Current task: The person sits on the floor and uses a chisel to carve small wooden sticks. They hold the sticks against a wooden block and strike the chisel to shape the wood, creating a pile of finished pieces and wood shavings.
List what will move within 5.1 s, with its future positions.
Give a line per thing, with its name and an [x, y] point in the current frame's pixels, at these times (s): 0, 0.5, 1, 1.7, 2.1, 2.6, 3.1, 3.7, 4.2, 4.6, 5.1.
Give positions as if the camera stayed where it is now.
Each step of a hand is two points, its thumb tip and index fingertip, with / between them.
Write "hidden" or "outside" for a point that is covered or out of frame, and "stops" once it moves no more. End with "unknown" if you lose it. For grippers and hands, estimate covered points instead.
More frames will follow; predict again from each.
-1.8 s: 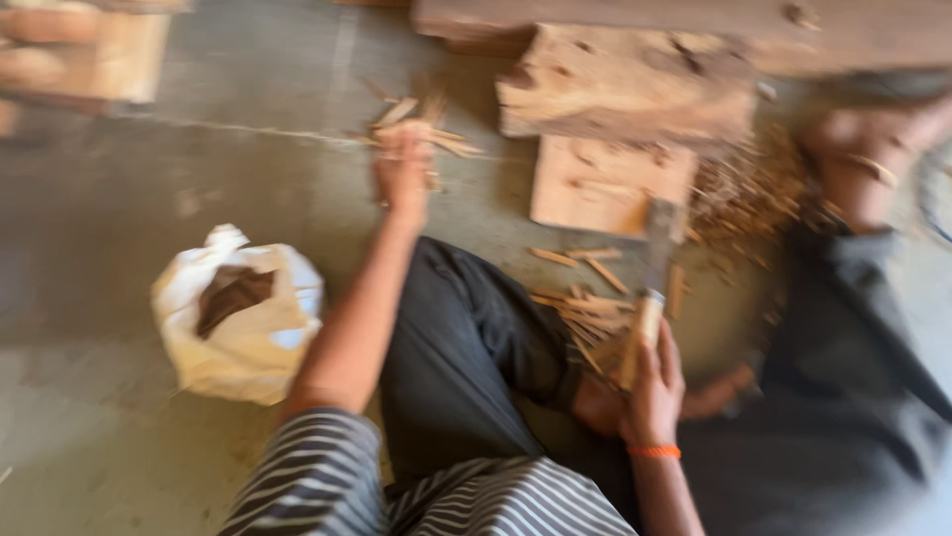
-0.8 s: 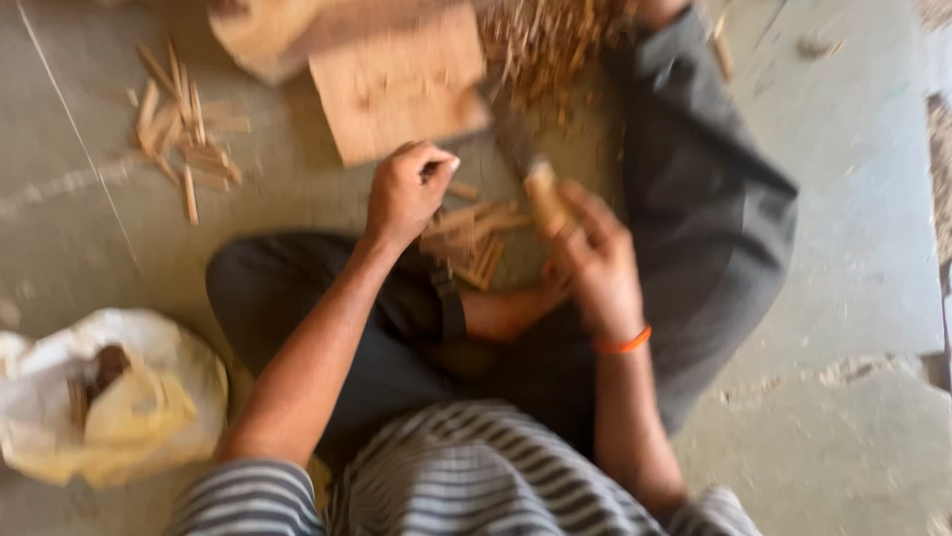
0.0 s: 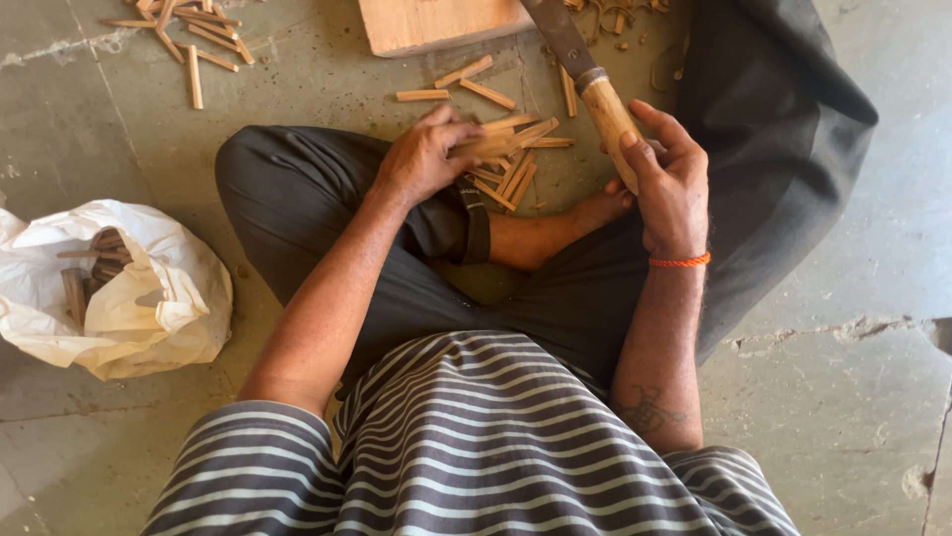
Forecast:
chisel with wooden handle: [591, 79] [590, 83] [585, 87] [587, 85] [586, 90] [575, 83] [534, 76] [490, 81] [466, 38] [559, 69] [508, 94]
small wooden stick: hidden hidden hidden [452, 130] [452, 127] outside outside outside stops
left hand: [478, 154]/[475, 132] [474, 151]/[476, 141] [492, 189]/[497, 181] [440, 130]/[455, 115] [458, 141]/[452, 122] outside outside outside outside [464, 5]/outside [459, 5]/outside
right hand: [624, 135]/[630, 103] [623, 136]/[626, 104] [617, 138]/[621, 109] [620, 137]/[626, 108] [621, 141]/[627, 112] [605, 137]/[609, 114] [547, 140]/[564, 102] [494, 135]/[513, 101] [480, 97]/[493, 66] [558, 130]/[588, 98] [514, 155]/[539, 122]

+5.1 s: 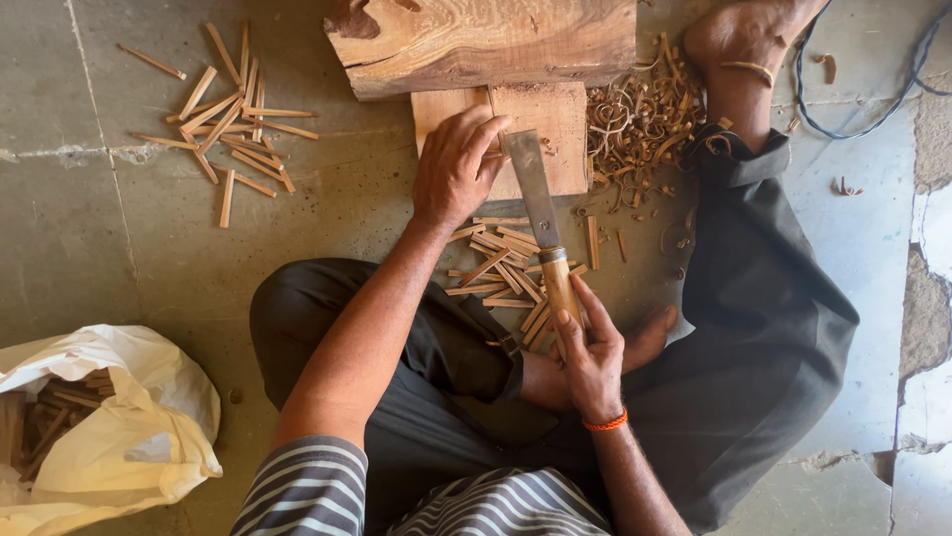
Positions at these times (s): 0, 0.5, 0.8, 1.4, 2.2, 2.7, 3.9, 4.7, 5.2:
chisel with wooden handle: [552, 253] [522, 202] [579, 215] [567, 254] [539, 243] [521, 199] [647, 267] [783, 287] [735, 263]
small wooden stick: [492, 106] [496, 107] [497, 108] [494, 104] [491, 107] hidden hidden [318, 130] [318, 130]
left hand: [503, 158]/[503, 123] [498, 158]/[506, 146] [508, 157]/[507, 129] [511, 162]/[507, 125] [499, 155]/[509, 141] [490, 154]/[506, 143] [365, 149]/[370, 150] [651, 274]/[648, 269] [505, 250]/[499, 238]
right hand: [561, 315]/[576, 279] [527, 261]/[540, 228] [573, 282]/[585, 246] [571, 320]/[589, 280] [548, 298]/[562, 260] [536, 268]/[546, 233] [636, 330]/[651, 295] [745, 344]/[740, 315] [710, 319]/[713, 287]

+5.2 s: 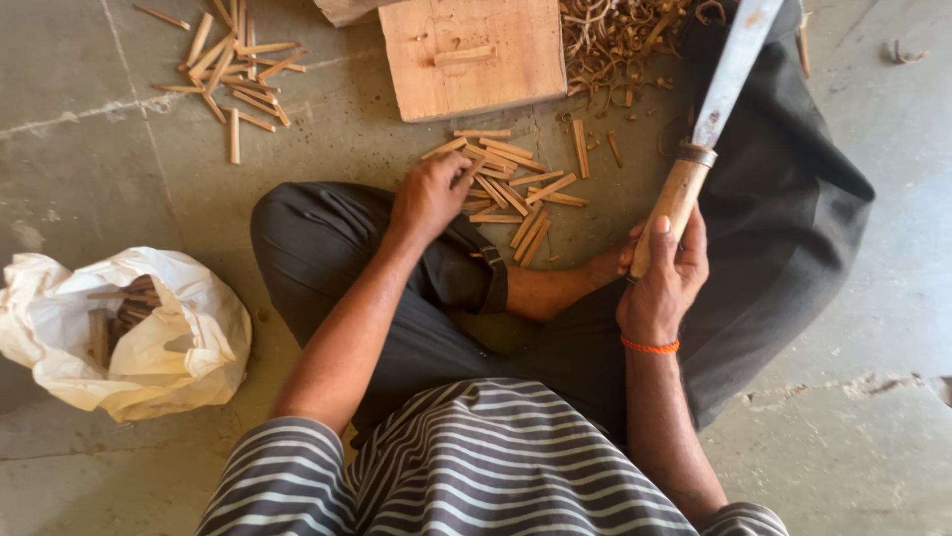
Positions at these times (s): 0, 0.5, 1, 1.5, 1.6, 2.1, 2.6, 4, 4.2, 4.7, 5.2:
chisel with wooden handle: [695, 153] [678, 153] [669, 155] [656, 164] [653, 166] [580, 160] [522, 178] [499, 123] [499, 137] [558, 127] [533, 166]
small wooden stick: [473, 173] [467, 163] [465, 165] [441, 74] [453, 43] [459, 28] [466, 32] hidden [458, 19] [463, 15] [472, 26]
left hand: [477, 180]/[471, 169] [463, 162]/[462, 127] [465, 162]/[456, 133] [451, 84]/[435, 78] [458, 67]/[446, 46] [485, 83]/[472, 61] [481, 81]/[476, 61] [481, 77]/[485, 71] [476, 74]/[480, 65] [490, 79]/[481, 48] [494, 80]/[484, 50]
right hand: [665, 218]/[679, 189] [649, 216]/[662, 188] [643, 215]/[656, 187] [632, 223]/[647, 197] [630, 222]/[648, 196] [568, 230]/[597, 192] [528, 236]/[548, 200] [498, 180]/[523, 146] [498, 195]/[521, 160] [551, 193]/[571, 160] [539, 227]/[558, 192]

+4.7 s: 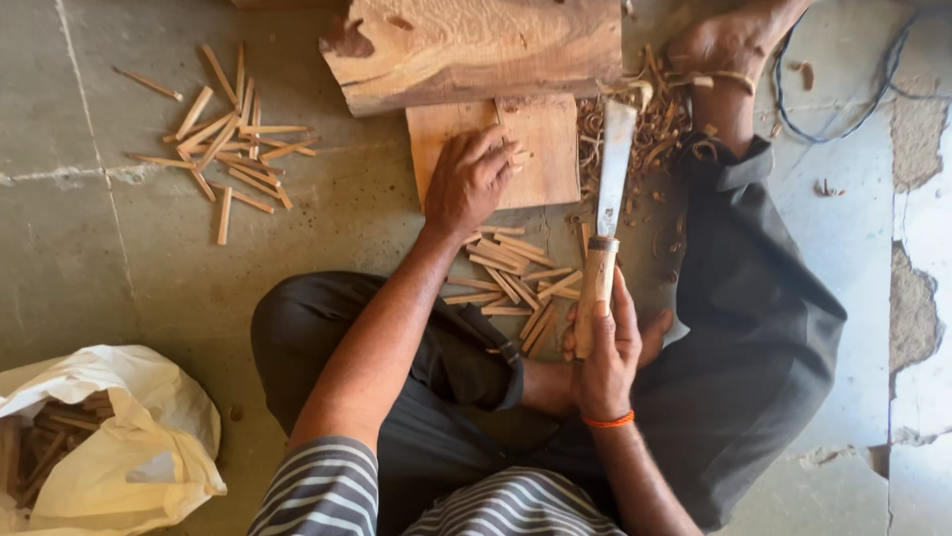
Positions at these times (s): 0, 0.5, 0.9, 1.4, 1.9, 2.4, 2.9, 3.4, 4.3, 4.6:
chisel with wooden handle: [602, 243] [568, 271] [560, 280] [528, 214] [536, 225] [587, 243] [557, 276] [528, 214] [585, 229] [611, 264]
small wooden stick: [497, 115] [503, 125] [503, 126] [504, 125] [505, 124] [506, 123] [499, 125] [497, 125] [494, 126] [504, 140]
left hand: [517, 176]/[513, 149] [520, 177]/[514, 149] [509, 174]/[511, 148] [504, 164]/[515, 162] [508, 166]/[517, 161] [516, 178]/[515, 145] [506, 171]/[516, 154] [504, 169]/[515, 164] [510, 164]/[503, 150] [493, 118]/[484, 124]
right hand: [602, 310]/[610, 272] [580, 336]/[591, 296] [575, 339]/[585, 301] [537, 271]/[549, 238] [542, 280]/[553, 248] [591, 309]/[596, 271] [568, 338]/[580, 298] [535, 278]/[548, 241] [584, 294]/[594, 258] [608, 324]/[623, 288]

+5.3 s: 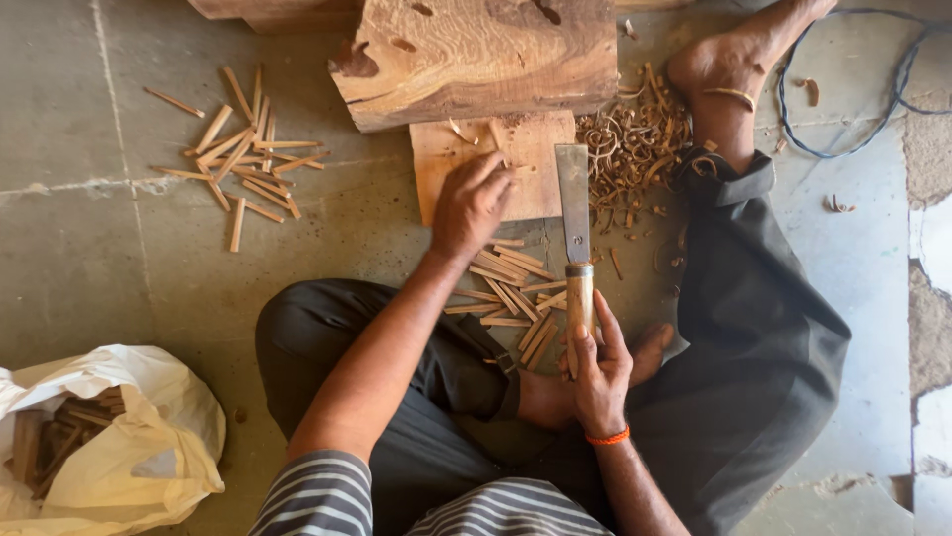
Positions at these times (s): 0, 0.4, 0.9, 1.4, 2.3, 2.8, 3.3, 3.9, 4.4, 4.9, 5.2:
chisel with wooden handle: [579, 268] [556, 261] [539, 258] [518, 227] [532, 247] [521, 222] [566, 264] [525, 239] [516, 219] [566, 294] [552, 294]
small wooden stick: [497, 140] [507, 138] [501, 134] [501, 132] [502, 130] [500, 134] [498, 138] [496, 127] [477, 136] [455, 145] [408, 213]
left hand: [520, 186]/[516, 172] [515, 185]/[510, 161] [507, 182]/[507, 161] [501, 181]/[508, 162] [498, 179]/[502, 160] [499, 186]/[499, 159] [513, 188]/[502, 161] [497, 179]/[507, 171] [490, 179]/[498, 159] [418, 142]/[422, 138] [372, 205]/[328, 156]
right hand: [581, 331]/[597, 294] [561, 323]/[578, 287] [546, 310]/[562, 275] [525, 275]/[539, 242] [535, 298]/[549, 265] [526, 282]/[541, 251] [568, 322]/[585, 288] [531, 295]/[547, 261] [528, 277]/[535, 246] [571, 349]/[578, 318] [557, 349]/[563, 316]

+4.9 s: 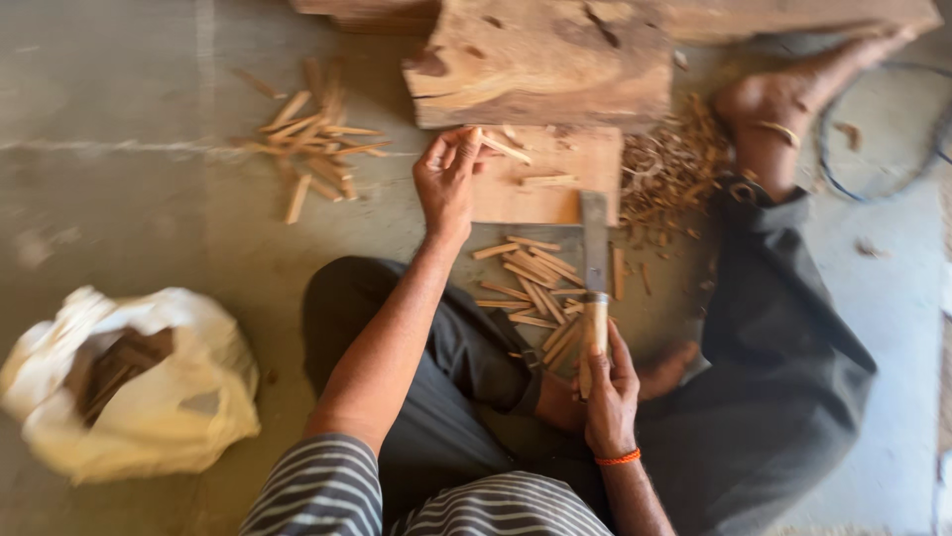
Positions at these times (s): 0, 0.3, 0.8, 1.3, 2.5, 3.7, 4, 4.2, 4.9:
chisel with wooden handle: [597, 296] [583, 295] [578, 290] [576, 291] [632, 293] [652, 292] [645, 295] [636, 292] [576, 274]
small wooden stick: [504, 149] [458, 202] [423, 227] [414, 236] hidden [364, 162] stops
small wooden stick: [495, 250] [495, 250] [495, 250] [495, 250] [492, 261] [554, 245] [533, 182] [539, 148] [539, 150]
left hand: [477, 137]/[480, 134] [437, 180]/[405, 133] [421, 223]/[331, 173] [386, 228]/[303, 168] [482, 286]/[482, 275] [543, 259]/[547, 263] [531, 209]/[533, 200] [541, 171]/[542, 166] [539, 187]/[540, 148]
right hand: [597, 348]/[605, 322] [583, 347]/[591, 318] [576, 339]/[584, 310] [575, 340]/[583, 313] [662, 342]/[662, 319] [679, 338]/[678, 317] [670, 343]/[670, 323] [657, 341]/[658, 320] [585, 328]/[597, 297]

